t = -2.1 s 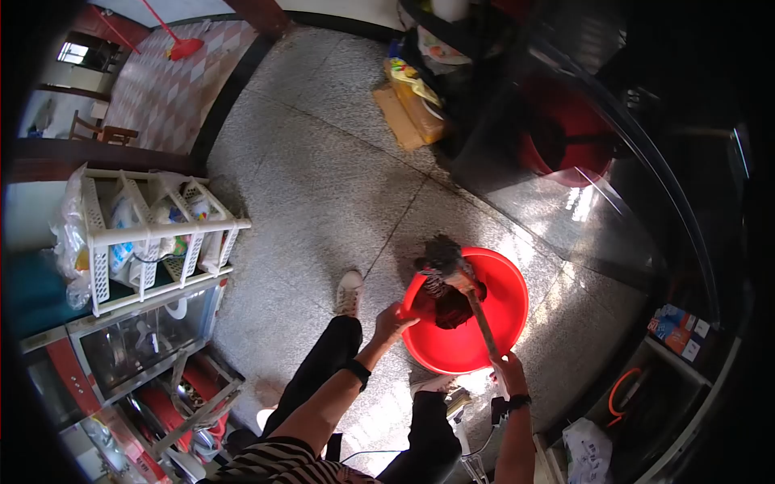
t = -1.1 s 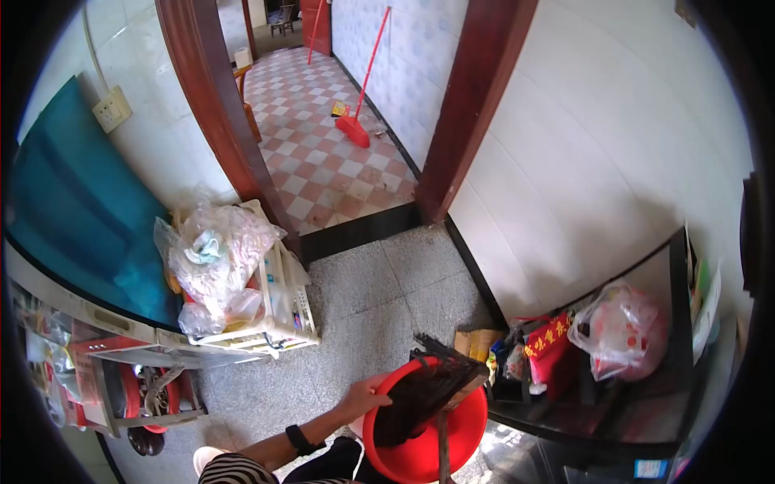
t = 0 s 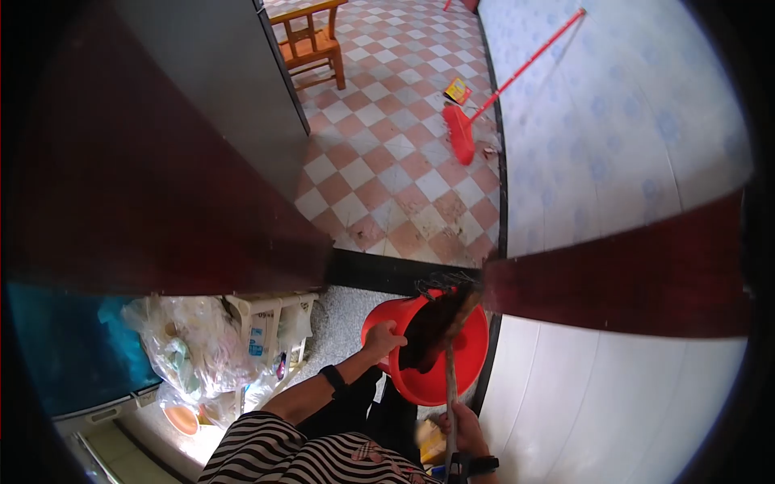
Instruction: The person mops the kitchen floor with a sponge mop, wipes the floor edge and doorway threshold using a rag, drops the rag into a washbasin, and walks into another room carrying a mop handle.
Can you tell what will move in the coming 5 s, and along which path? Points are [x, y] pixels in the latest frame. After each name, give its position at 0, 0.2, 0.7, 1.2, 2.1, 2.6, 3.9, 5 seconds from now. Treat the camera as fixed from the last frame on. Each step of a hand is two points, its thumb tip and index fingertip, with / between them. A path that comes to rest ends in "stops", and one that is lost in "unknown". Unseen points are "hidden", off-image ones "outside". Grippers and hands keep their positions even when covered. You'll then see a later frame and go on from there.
red plastic bucket: [429, 348] [433, 303] [400, 203] [330, 161] [318, 169] [318, 169] hidden hidden
wooden-handled rag mop: [451, 361] [450, 310] [405, 190] [331, 146] [367, 157] [358, 166] hidden hidden
left hand: [404, 337]/[397, 332] [413, 288]/[403, 286] [369, 198]/[364, 199] [314, 177]/[313, 181] [314, 250]/[312, 255] [428, 416]/[429, 417] outside outside
right hand: [458, 401]/[451, 405] [459, 365]/[456, 367] [431, 235]/[432, 237] [360, 164]/[355, 153] [441, 149]/[426, 139] [432, 157]/[417, 149] [242, 457]/[244, 453] [224, 483]/[225, 477]

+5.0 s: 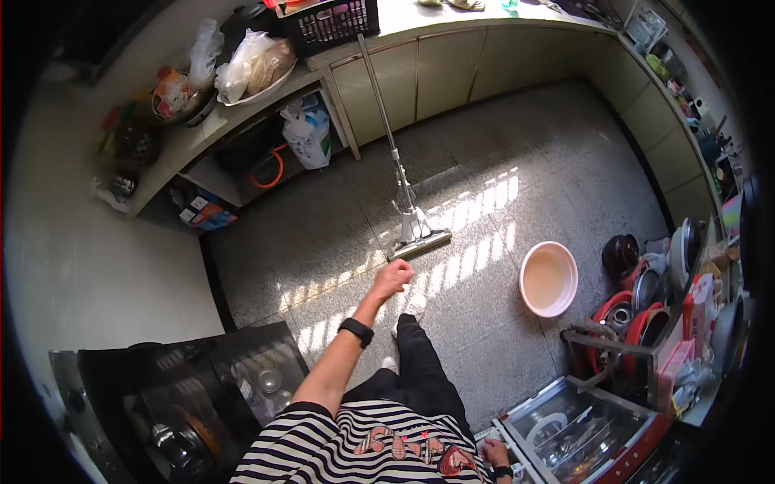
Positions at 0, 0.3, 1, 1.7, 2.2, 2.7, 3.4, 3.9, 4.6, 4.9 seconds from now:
metal-handled sponge mop: [401, 177] [401, 177] [386, 173] [407, 256] [382, 201] [367, 346] [453, 242] [462, 161] [390, 282] [377, 317]
left hand: [412, 269]/[411, 271] [426, 249]/[414, 242] [393, 84]/[387, 89] [432, 186]/[439, 182] [404, 190]/[408, 188] [376, 341]/[382, 344] [493, 201]/[508, 204] [487, 138]/[491, 139] [402, 266]/[405, 267] [382, 295]/[390, 297]
right hand: [484, 445]/[485, 436] [530, 326]/[530, 316] [425, 194]/[429, 195] [457, 63]/[419, 83] [413, 204]/[410, 203] [356, 379]/[361, 379] [549, 160]/[537, 157] [480, 139]/[484, 145] [361, 268]/[364, 279] [340, 264]/[341, 288]

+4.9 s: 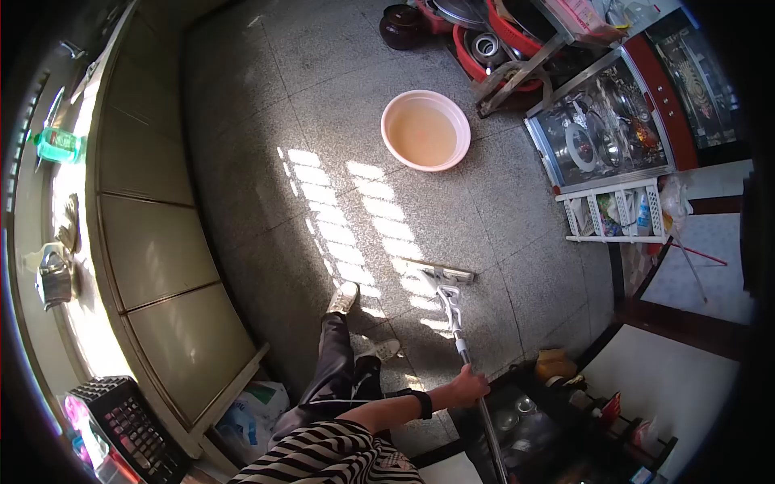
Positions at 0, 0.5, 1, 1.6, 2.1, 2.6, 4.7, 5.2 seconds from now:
metal-handled sponge mop: [463, 351] [367, 239] [403, 265] [465, 353] [506, 269] [501, 304] [367, 329] [554, 312]
left hand: [476, 397]/[480, 390] [382, 271]/[380, 261] [406, 298]/[409, 285] [452, 363]/[447, 370] [483, 284]/[476, 291] [466, 334]/[459, 335] [336, 344]/[329, 339] [541, 311]/[535, 310]
right hand: outside/[508, 482] [419, 379]/[428, 357] [441, 393]/[450, 374] [455, 482]/[452, 479] [482, 390]/[486, 382] [461, 423]/[459, 417] [238, 372]/[244, 375] [514, 317]/[504, 323]

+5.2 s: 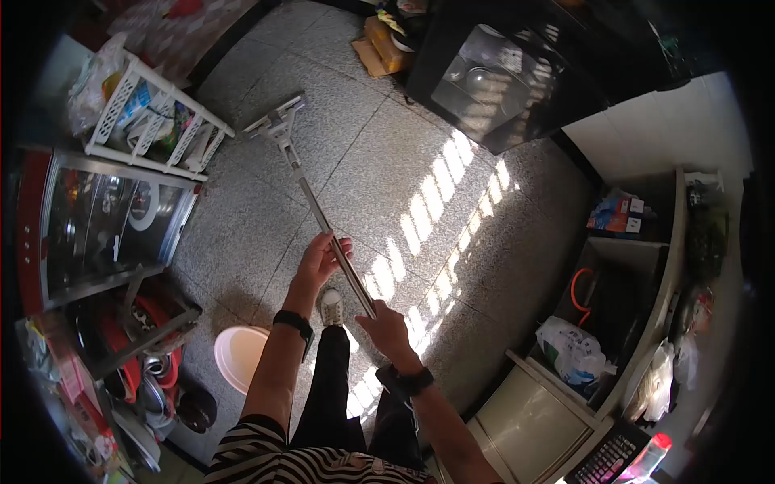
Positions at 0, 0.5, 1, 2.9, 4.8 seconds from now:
metal-handled sponge mop: [318, 215] [435, 273] [511, 310] [494, 220] hidden

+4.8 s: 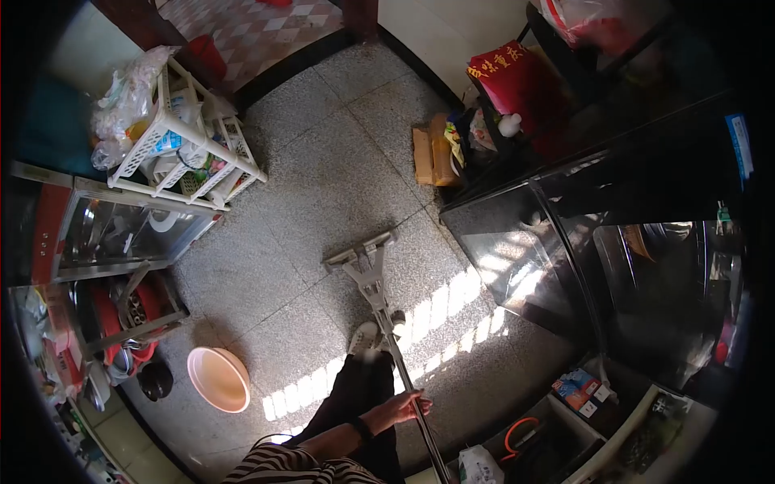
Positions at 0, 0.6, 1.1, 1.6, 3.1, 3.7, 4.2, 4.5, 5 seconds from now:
metal-handled sponge mop: hidden [370, 263] [377, 328] [290, 199] [333, 117] [377, 122] [400, 130] [379, 46] [369, 54]

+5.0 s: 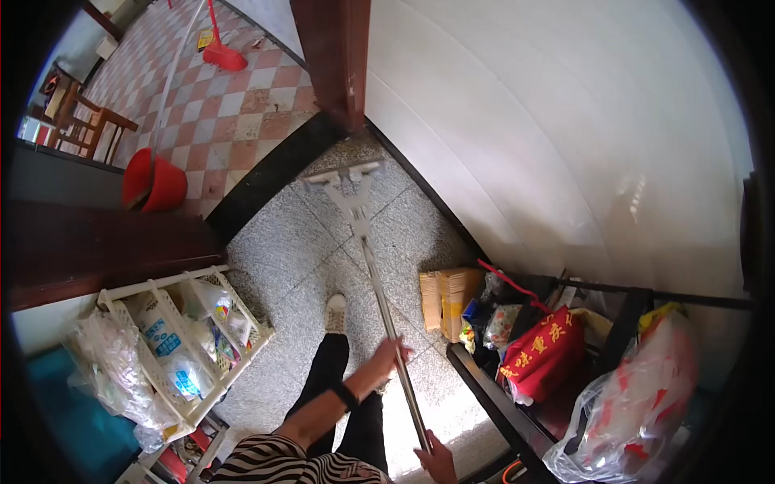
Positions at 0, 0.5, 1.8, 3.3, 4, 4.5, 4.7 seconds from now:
metal-handled sponge mop: [380, 295] [439, 345] [338, 320] [284, 322] [243, 261] [274, 260] [250, 230]
left hand: [400, 331]/[405, 346] [455, 382]/[453, 389] [382, 368]/[383, 379] [322, 346]/[326, 355] [270, 265]/[275, 273] [305, 273]/[312, 283] [270, 233]/[275, 246]
right hand: [418, 450]/[428, 431] outside/[456, 480] [419, 475]/[431, 453] [374, 458]/[381, 430] [316, 369]/[315, 341] [342, 378]/[344, 349] [311, 325]/[315, 300]

